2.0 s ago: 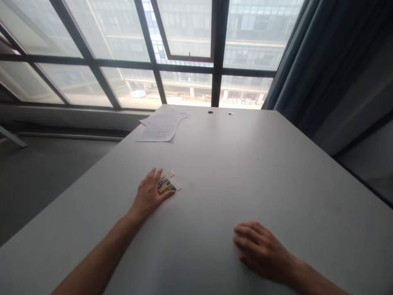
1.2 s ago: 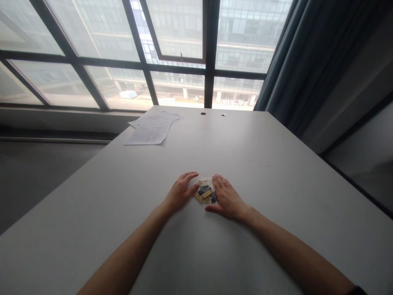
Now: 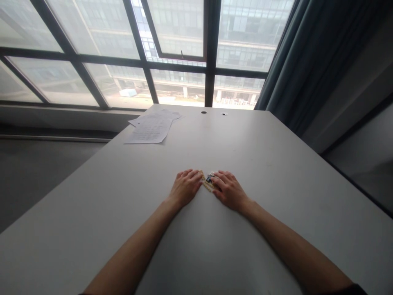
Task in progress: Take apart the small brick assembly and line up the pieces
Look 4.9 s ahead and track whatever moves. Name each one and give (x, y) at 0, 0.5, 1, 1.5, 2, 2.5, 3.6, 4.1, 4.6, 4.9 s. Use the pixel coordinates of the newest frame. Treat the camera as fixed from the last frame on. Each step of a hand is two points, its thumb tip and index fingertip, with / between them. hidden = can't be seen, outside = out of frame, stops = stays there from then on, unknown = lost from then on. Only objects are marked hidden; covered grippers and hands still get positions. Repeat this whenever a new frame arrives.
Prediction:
long thin tan plate: (202, 175) (196, 181) (196, 182) (202, 190) (199, 194) (192, 200) (190, 204) stops
long thin tan plate: (208, 187) (204, 186) (206, 187) (204, 191) (201, 194) (194, 200) (192, 204) stops
long thin tan plate: hidden hidden hidden hidden hidden (207, 187) (216, 181) (196, 204) stops
left hand: (201, 182)/(204, 175) (195, 187)/(196, 184) (198, 186)/(197, 177) (208, 201)/(203, 183) (202, 202)/(203, 186) (194, 205)/(198, 189) (194, 206)/(195, 192) (193, 212)/(193, 196) stops
right hand: (214, 190)/(210, 178) (209, 190)/(205, 190) (209, 190)/(206, 185) (203, 192)/(207, 193) (200, 196)/(201, 196) (209, 193)/(204, 180) (226, 178)/(207, 182) (196, 214)/(195, 197) (198, 210)/(197, 198) (197, 209)/(196, 199)

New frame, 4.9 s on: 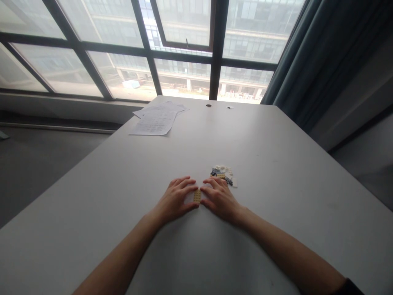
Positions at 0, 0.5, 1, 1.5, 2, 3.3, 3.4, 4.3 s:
wide rectangular tan plate: (222, 175) (222, 175) (220, 175) (221, 184) (216, 190) (224, 188) (226, 188) (218, 192)
left hand: (198, 204)/(199, 189) (199, 206)/(201, 190) (198, 204)/(200, 189) (211, 198)/(209, 180) (213, 195)/(215, 188) (196, 205)/(198, 186) stops
right hand: (201, 201)/(200, 191) (227, 181)/(224, 176) (223, 177)/(220, 174) (225, 184)/(219, 186) (216, 195)/(217, 193) (226, 193)/(224, 183) (228, 194)/(225, 184) (221, 198)/(215, 187)

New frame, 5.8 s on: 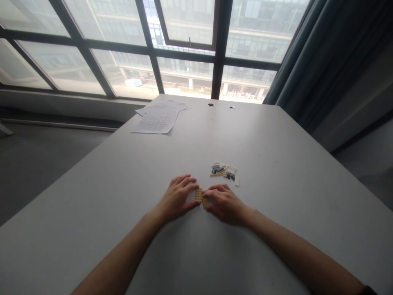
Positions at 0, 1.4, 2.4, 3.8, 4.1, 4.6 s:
wide rectangular tan plate: (206, 202) (221, 190) (219, 194) (201, 182) stops
left hand: (199, 202)/(199, 188) (220, 194)/(220, 189) (219, 199)/(220, 189) (202, 187)/(199, 179) (200, 188)/(200, 179) (204, 188)/(199, 179)
right hand: (209, 208)/(202, 198) (228, 187)/(220, 192) (219, 203)/(220, 189) (229, 197)/(229, 189) stops

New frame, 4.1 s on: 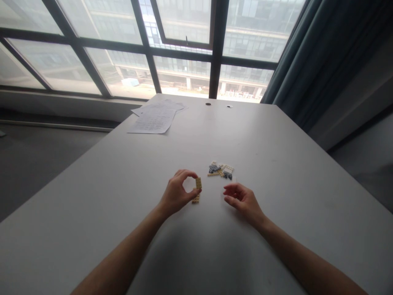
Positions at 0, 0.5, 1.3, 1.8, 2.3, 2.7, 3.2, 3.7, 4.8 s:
wide rectangular tan plate: (198, 184) (198, 182) (207, 189) (212, 187) (216, 187) (217, 190) (220, 192) (222, 194) (232, 184)
left hand: (197, 188)/(197, 179) (201, 188)/(196, 179) (207, 193)/(206, 185) (199, 183)/(199, 177) (195, 179)/(194, 176) (194, 178)/(193, 175) (193, 178)/(193, 176) (191, 179)/(192, 176) (198, 206)/(200, 187)
right hand: (225, 197)/(225, 190) (225, 196)/(224, 188) (207, 196)/(207, 184) (214, 189)/(210, 186) (217, 195)/(217, 184) (218, 198)/(219, 186) (221, 198)/(222, 188) (224, 199)/(222, 192) (233, 183)/(228, 175)

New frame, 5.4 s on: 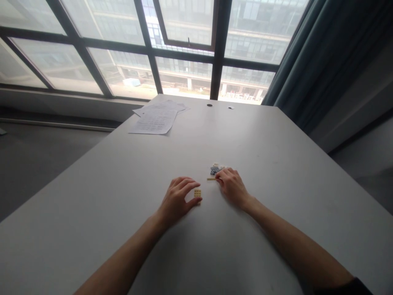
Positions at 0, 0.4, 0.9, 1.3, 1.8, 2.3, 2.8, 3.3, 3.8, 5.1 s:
long thin tan plate: (212, 179) (210, 191) (210, 195) (210, 195) (210, 195) (209, 197) (206, 198) (202, 197) stops
small square tan plate: hidden (222, 175) (222, 175) (222, 175) (222, 175) (222, 175) (222, 175) (222, 175) (222, 175) (210, 191)
left hand: (201, 197)/(200, 186) (209, 199)/(206, 183) (211, 201)/(208, 187) (210, 202)/(208, 186) (210, 203)/(209, 185) (199, 202)/(201, 184) (197, 206)/(199, 187) (198, 204)/(199, 190) (198, 204)/(200, 188) (208, 200)/(209, 190)
right hand: (217, 179)/(215, 181) (212, 193)/(208, 193) (210, 201)/(212, 200) (213, 201)/(211, 184) (213, 203)/(207, 185) (208, 207)/(207, 192) (206, 206)/(205, 190) (203, 203)/(202, 191) (206, 198)/(206, 184) (212, 193)/(210, 192)

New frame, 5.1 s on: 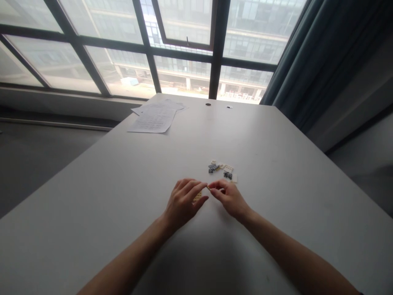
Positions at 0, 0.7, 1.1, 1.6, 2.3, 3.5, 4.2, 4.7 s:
small narrow tan piece: hidden hidden hidden hidden hidden (219, 169) (216, 171) (206, 185)
left hand: (206, 196)/(207, 186) (207, 197)/(209, 191) (207, 196)/(208, 189) (192, 188)/(196, 184) (193, 191)/(197, 190) (193, 191)/(197, 189) (192, 190)/(196, 189) (201, 191)/(204, 186)
right hand: (210, 190)/(208, 189) (207, 198)/(209, 198) (210, 199)/(211, 185) (216, 195)/(213, 190) (213, 193)/(212, 187) (217, 171)/(219, 168) (216, 173)/(215, 170) (211, 184)/(204, 186)

